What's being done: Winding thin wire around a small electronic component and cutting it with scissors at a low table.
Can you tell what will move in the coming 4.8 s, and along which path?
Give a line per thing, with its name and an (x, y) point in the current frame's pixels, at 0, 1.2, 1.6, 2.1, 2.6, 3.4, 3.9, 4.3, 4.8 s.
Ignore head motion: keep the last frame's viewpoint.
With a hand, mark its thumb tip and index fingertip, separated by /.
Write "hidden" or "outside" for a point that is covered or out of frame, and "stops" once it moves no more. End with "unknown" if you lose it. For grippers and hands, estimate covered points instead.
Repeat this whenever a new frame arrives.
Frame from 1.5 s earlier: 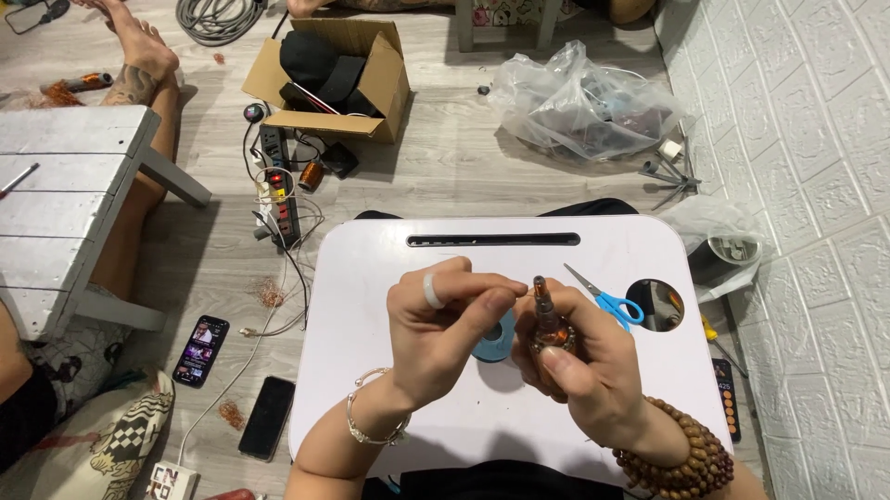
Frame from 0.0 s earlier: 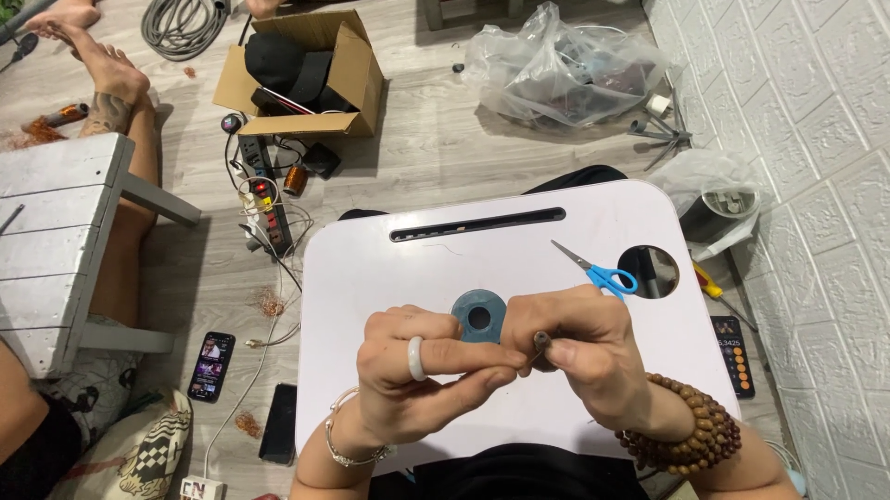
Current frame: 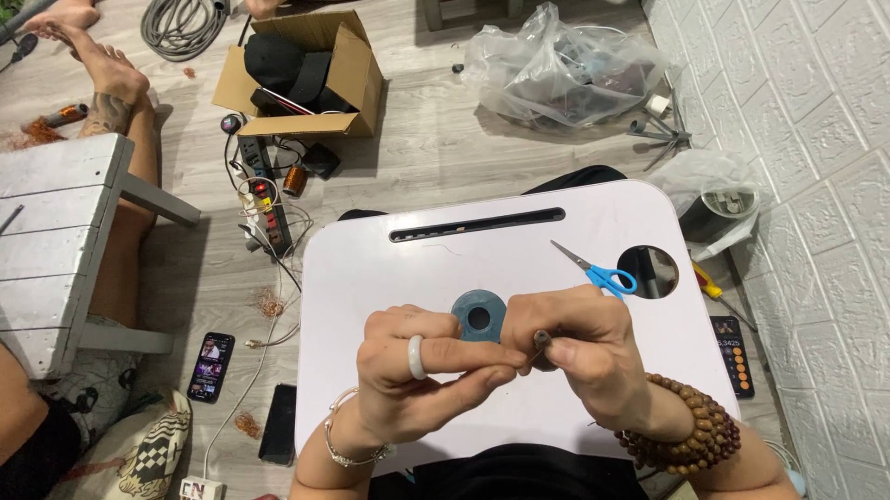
small copper-wound motor rotor: (542, 347) (560, 348) (564, 345) (581, 325) (574, 329) (526, 327) (545, 299) (471, 256) (469, 266)
left hand: (509, 379)/(510, 364) (514, 371)/(519, 353) (516, 364)/(522, 346) (518, 350)/(522, 336) (518, 359)/(538, 320) (567, 350)/(541, 237) (545, 330)/(530, 236) (501, 274)/(472, 212) (483, 284)/(487, 243)
right hand: (552, 352)/(523, 366) (564, 341)/(556, 385) (546, 355)/(536, 366) (553, 322)/(544, 320) (538, 334)/(535, 338) (543, 346)/(536, 331) (546, 361)/(533, 349) (542, 348)/(533, 320) (535, 306)/(520, 291)

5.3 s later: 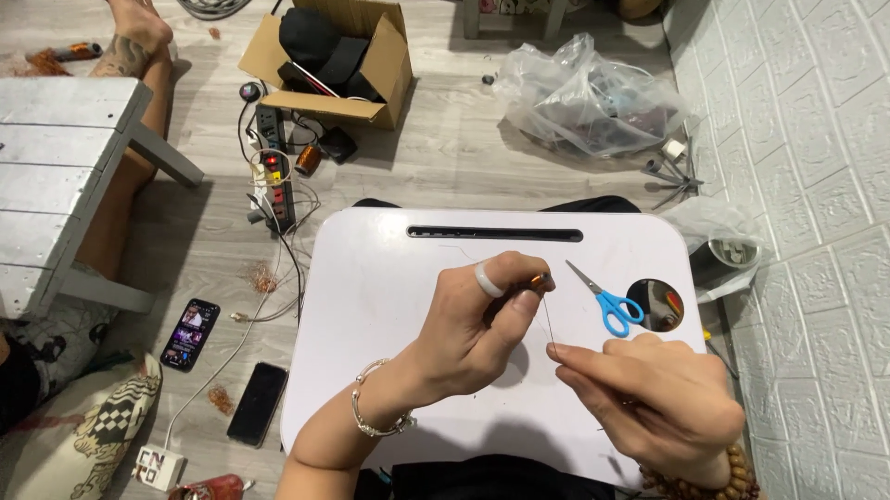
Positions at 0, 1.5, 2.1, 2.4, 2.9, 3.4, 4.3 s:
small copper-wound motor rotor: (531, 285) (575, 336) (570, 345) (577, 354) (583, 355) (534, 340) (516, 321)
thin wire strand: (549, 324) hidden (577, 334) (577, 342) (572, 331) (568, 320) (564, 307)
left hand: (527, 300)/(552, 289) (560, 323)/(542, 315) (560, 337)/(538, 326) (561, 342)/(538, 331) (559, 331)/(559, 330) (523, 356)/(537, 340) (513, 341)/(526, 339)
right hand: (560, 369)/(558, 352) (580, 358)/(583, 319) (590, 338)/(591, 325) (590, 341)/(591, 324) (586, 319)/(584, 316) (587, 301)/(580, 295) (592, 301)/(587, 294)

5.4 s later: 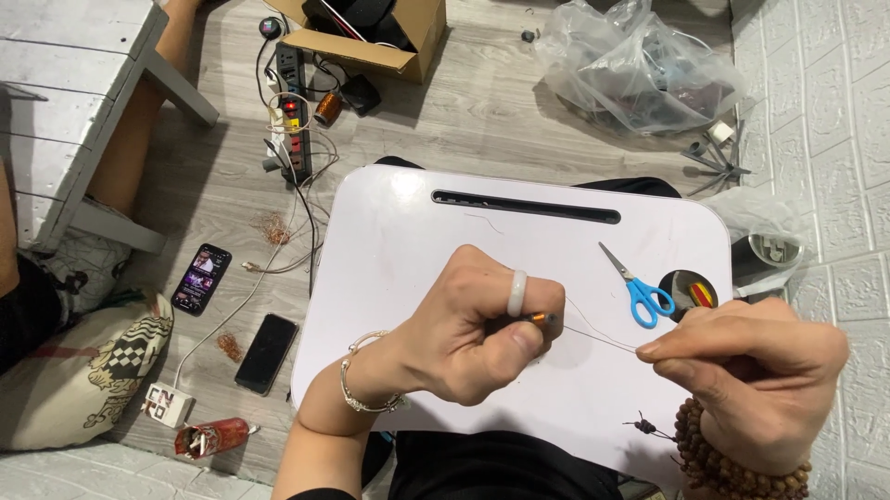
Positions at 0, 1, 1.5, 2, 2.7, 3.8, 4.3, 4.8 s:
small copper-wound motor rotor: (534, 318) (532, 305) (557, 289) (536, 305) (545, 285) (528, 306) (538, 300) (540, 274)
thin wire strand: (601, 339) (612, 330) (626, 333) (629, 341) (618, 339) (621, 351) (621, 345) (600, 345)
left hand: (521, 343)/(514, 358) (547, 325)/(556, 293) (545, 308)/(601, 283) (531, 329)/(579, 323) (547, 312)/(557, 323) (537, 341)/(551, 348) (540, 317)/(554, 345) (532, 292)/(564, 321)
right hand: (655, 375)/(660, 350) (671, 362)/(673, 343) (696, 374)/(698, 357) (687, 368)/(693, 349) (685, 398)/(690, 378) (690, 394)/(694, 374) (684, 392)/(694, 374) (638, 406)/(643, 381)

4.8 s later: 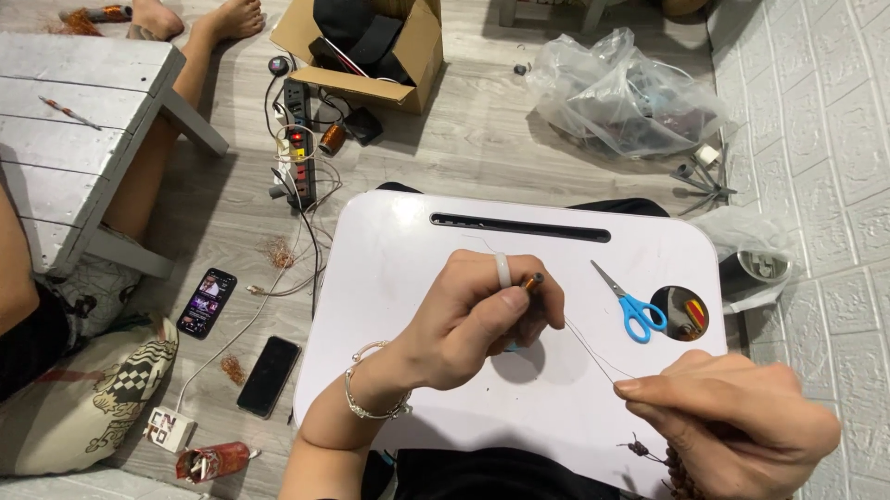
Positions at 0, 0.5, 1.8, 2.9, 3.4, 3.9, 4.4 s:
small copper-wound motor rotor: (528, 285) (590, 302) (601, 385) (571, 351) (570, 347) (552, 354) (544, 335)
thin wire strand: (591, 354) (604, 365) (610, 340) (605, 332) (604, 329) (601, 322) (603, 319)
left hand: (521, 302)/(552, 329) (574, 322)/(592, 301) (579, 388)/(572, 369) (544, 363)/(556, 347) (560, 347)/(555, 339) (554, 371)/(562, 343) (534, 350)/(561, 322)
right hand: (629, 414)/(631, 389) (628, 437)/(624, 413) (630, 289)/(631, 273) (655, 294)/(656, 281) (651, 292)/(649, 279) (635, 301)/(629, 287) (660, 310)/(654, 289)

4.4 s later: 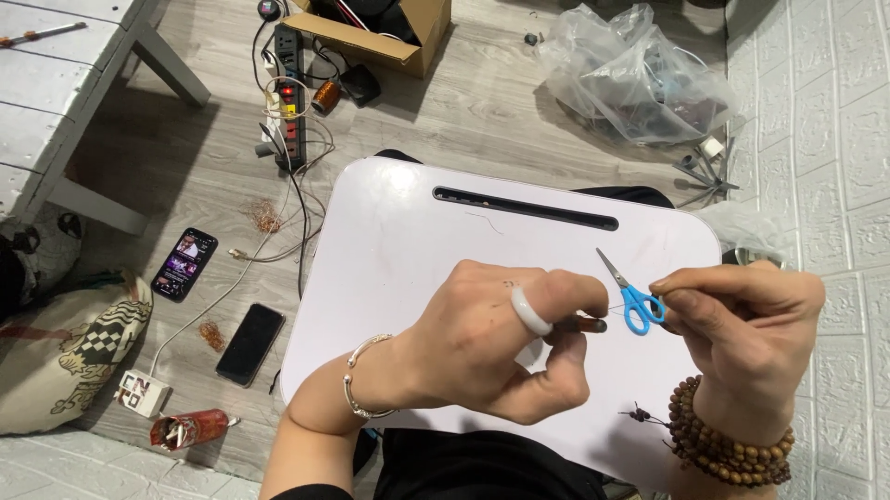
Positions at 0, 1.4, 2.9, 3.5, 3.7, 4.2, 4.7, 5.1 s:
small copper-wound motor rotor: (578, 324) (561, 317) (632, 356) (632, 360) (624, 349) (598, 272) (596, 258) (598, 253)
thin wire strand: (619, 307) (634, 379) (624, 321) (648, 343) (668, 351) (624, 286) (607, 280) (595, 276)
left hand: (563, 338)/(602, 312) (559, 336)/(587, 346) (633, 363)/(609, 348) (611, 364)/(601, 348) (612, 356)/(600, 336) (565, 286)/(585, 260) (569, 261)/(579, 241) (565, 250)/(583, 233)
right hand: (680, 301)/(675, 281) (691, 432)/(694, 406) (628, 334)/(639, 300) (703, 375)/(693, 347) (799, 375)/(784, 361) (692, 368)/(727, 280) (604, 308)/(595, 290) (601, 293)/(585, 295)

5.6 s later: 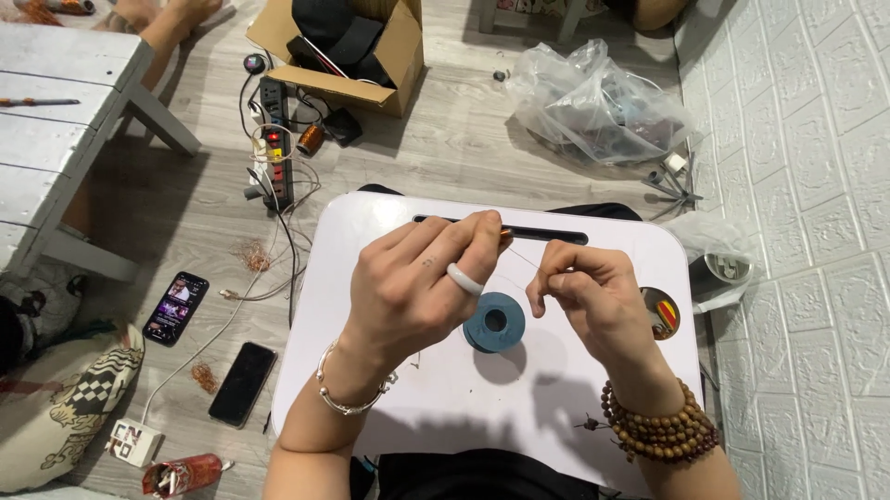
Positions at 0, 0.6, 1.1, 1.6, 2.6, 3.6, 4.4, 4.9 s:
small copper-wound motor rotor: (503, 235) (561, 275) (409, 301) (417, 300) (589, 318) (570, 328) (568, 319) (554, 333)
thin wire strand: (526, 258) hidden hidden (542, 271) (608, 339) (585, 317) (588, 313) (580, 328)
left hand: (492, 229)/(496, 218) (547, 278)/(545, 259) (554, 287)/(560, 269) (573, 307)/(590, 268) (585, 321)/(570, 301) (550, 338)/(565, 335) (552, 333)/(568, 335) (541, 354)/(552, 355)
right hand: (555, 283)/(540, 287) (569, 298)/(574, 283) (570, 288)/(578, 292) (582, 310)/(584, 295) (605, 310)/(599, 304) (599, 316)/(596, 307) (603, 312)/(603, 302) (592, 329)/(594, 313)

